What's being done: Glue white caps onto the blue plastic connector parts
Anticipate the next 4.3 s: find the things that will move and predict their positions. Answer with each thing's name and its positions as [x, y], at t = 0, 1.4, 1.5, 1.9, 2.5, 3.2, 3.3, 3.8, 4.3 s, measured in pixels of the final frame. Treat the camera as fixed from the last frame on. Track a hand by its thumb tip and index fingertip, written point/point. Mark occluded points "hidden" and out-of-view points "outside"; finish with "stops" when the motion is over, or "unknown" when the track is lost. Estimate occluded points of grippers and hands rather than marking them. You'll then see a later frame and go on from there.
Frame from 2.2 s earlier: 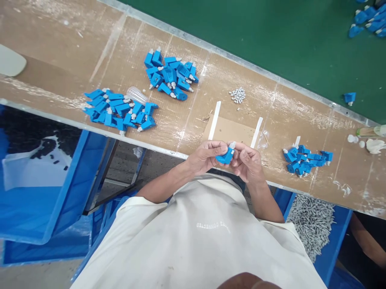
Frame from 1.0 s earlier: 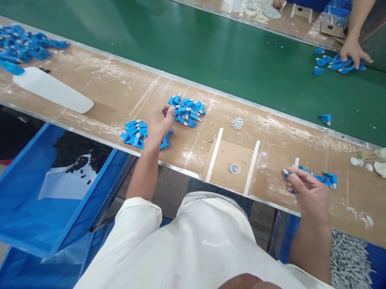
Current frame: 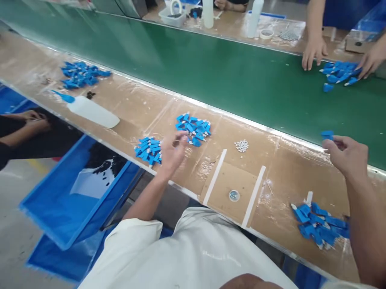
blue connector with white tip: [327, 136] [210, 187] [211, 188] [212, 190] [214, 196] [217, 196] [218, 198] [219, 203] [219, 203]
thin glue applicator stick: [265, 189] [265, 189] [262, 189] [255, 190] [244, 191] [244, 194] [245, 196] [240, 199] [239, 198]
left hand: [187, 136]/[188, 133] [219, 179]/[215, 180] [219, 180]/[215, 180] [217, 182]/[214, 182] [220, 191]/[221, 189] [222, 192]/[223, 191] [223, 193]/[225, 192] [223, 197]/[225, 199] [224, 198]/[225, 198]
right hand: [325, 140]/[324, 139] [229, 201]/[225, 200] [227, 200]/[223, 201] [233, 199]/[227, 199] [242, 198]/[238, 198] [248, 200]/[248, 198] [249, 201]/[250, 199] [241, 206]/[240, 205] [238, 205]/[237, 205]

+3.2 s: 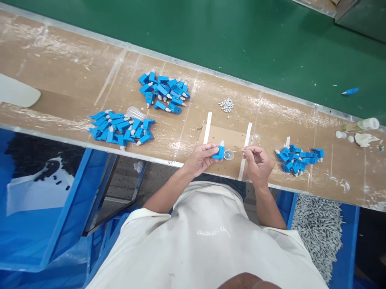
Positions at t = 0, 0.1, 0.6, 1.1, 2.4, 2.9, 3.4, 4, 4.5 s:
blue connector with white tip: [219, 152] [221, 153] [223, 156] [223, 157] [213, 156] [215, 156] [213, 152] [229, 155] [229, 157]
thin glue applicator stick: [238, 151] [239, 152] [236, 154] [235, 154] [241, 132] hidden hidden hidden hidden
tiny white cap: hidden hidden hidden hidden hidden hidden [234, 123] [239, 154] [237, 155]
left hand: [221, 149]/[220, 150] [222, 150]/[222, 150] [225, 152]/[224, 156] [225, 153]/[224, 156] [215, 153]/[216, 151] [215, 152]/[217, 152] [215, 149]/[217, 148] [230, 150]/[231, 149] [231, 152]/[231, 151]
right hand: [246, 151]/[245, 151] [248, 150]/[248, 150] [243, 155]/[242, 155] [240, 156]/[239, 155] [244, 130]/[241, 129] [232, 118]/[227, 120] [232, 123]/[233, 124] [244, 153]/[244, 148] [239, 157]/[239, 155]

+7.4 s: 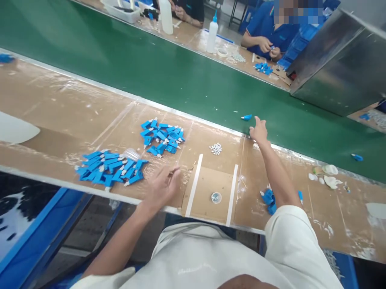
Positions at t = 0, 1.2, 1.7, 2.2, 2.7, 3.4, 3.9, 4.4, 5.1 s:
blue connector with white tip: [247, 117] [195, 179] [199, 182] [203, 187] [209, 200] [210, 202] [210, 201] [201, 190] [200, 196]
thin glue applicator stick: hidden [239, 184] [239, 184] [218, 197] [220, 202] [217, 203] [216, 203] [219, 192] hidden
left hand: [178, 172]/[181, 170] [196, 180]/[197, 177] [198, 185]/[200, 180] [201, 192]/[201, 188] [208, 202]/[210, 202] [208, 203]/[211, 201] [208, 202]/[211, 200] [199, 191]/[200, 189] [193, 192]/[198, 193]
right hand: [249, 128]/[254, 118] [216, 198]/[218, 191] [215, 199]/[209, 198] [222, 199]/[218, 199] [226, 209]/[222, 204] [221, 207]/[216, 208] [219, 207]/[213, 207] [221, 194]/[216, 192] [213, 152]/[211, 154]

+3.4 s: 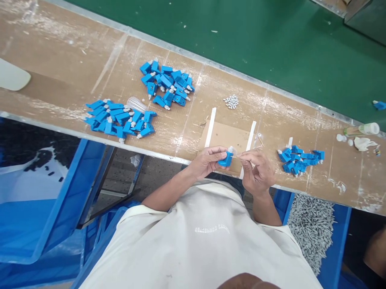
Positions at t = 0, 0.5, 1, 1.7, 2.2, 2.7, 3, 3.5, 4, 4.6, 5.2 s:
blue connector with white tip: [226, 159] [226, 159] [216, 149] [218, 157] [210, 159] [219, 146] [227, 149] [228, 150] [228, 152] [229, 153] [232, 157]
tiny white cap: hidden hidden hidden hidden hidden [236, 131] [237, 136] [235, 137] [236, 141] [232, 142] hidden
left hand: [228, 155]/[229, 155] [228, 155]/[230, 155] [217, 145]/[217, 144] [212, 145]/[216, 148] [213, 149]/[214, 148] [218, 136]/[219, 136] [229, 137]/[228, 137] [230, 136]/[229, 138] [231, 139]/[225, 142] [226, 143]/[224, 144] [235, 143]/[227, 150]
right hand: [243, 159]/[238, 159] [240, 159]/[235, 158] [240, 150]/[234, 148] [231, 107]/[228, 110] [235, 114]/[230, 111] [238, 125]/[236, 130] [238, 133]/[236, 138] [238, 135]/[235, 140] [239, 140]/[236, 141] [235, 143]/[231, 147] [232, 153]/[236, 151]

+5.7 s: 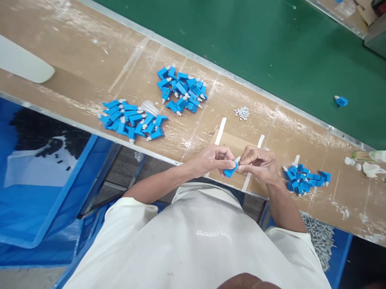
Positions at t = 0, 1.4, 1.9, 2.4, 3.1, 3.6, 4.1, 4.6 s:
blue connector with white tip: [341, 101] hidden [258, 161] [238, 164] [227, 161] [229, 164] [237, 175] [237, 177]
thin glue applicator stick: hidden hidden hidden hidden [242, 161] [242, 167] [249, 167] [245, 168]
left hand: [242, 164]/[232, 166] [223, 141]/[220, 139] [249, 153]/[248, 145] [238, 158]/[234, 152] [227, 153]/[225, 150] [230, 154]/[226, 154] [234, 162]/[232, 164] [235, 164]/[233, 167]

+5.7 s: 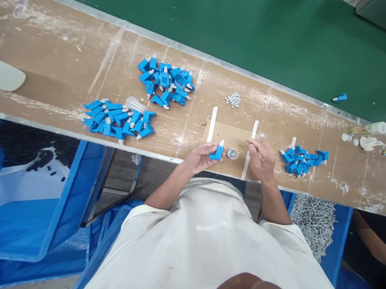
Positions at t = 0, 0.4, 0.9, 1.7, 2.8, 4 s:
blue connector with white tip: [217, 152] [217, 152] [217, 151] [225, 152] [225, 155] [200, 108]
left hand: [219, 148]/[220, 149] [218, 149]/[220, 148] [218, 147]/[219, 146] [225, 148]/[227, 147] [226, 152]/[225, 149] [194, 130]/[193, 127]
right hand: [249, 145]/[243, 140] [236, 108]/[234, 110] [235, 111]/[233, 113] [234, 146]/[234, 149] [230, 153]/[235, 154] unknown

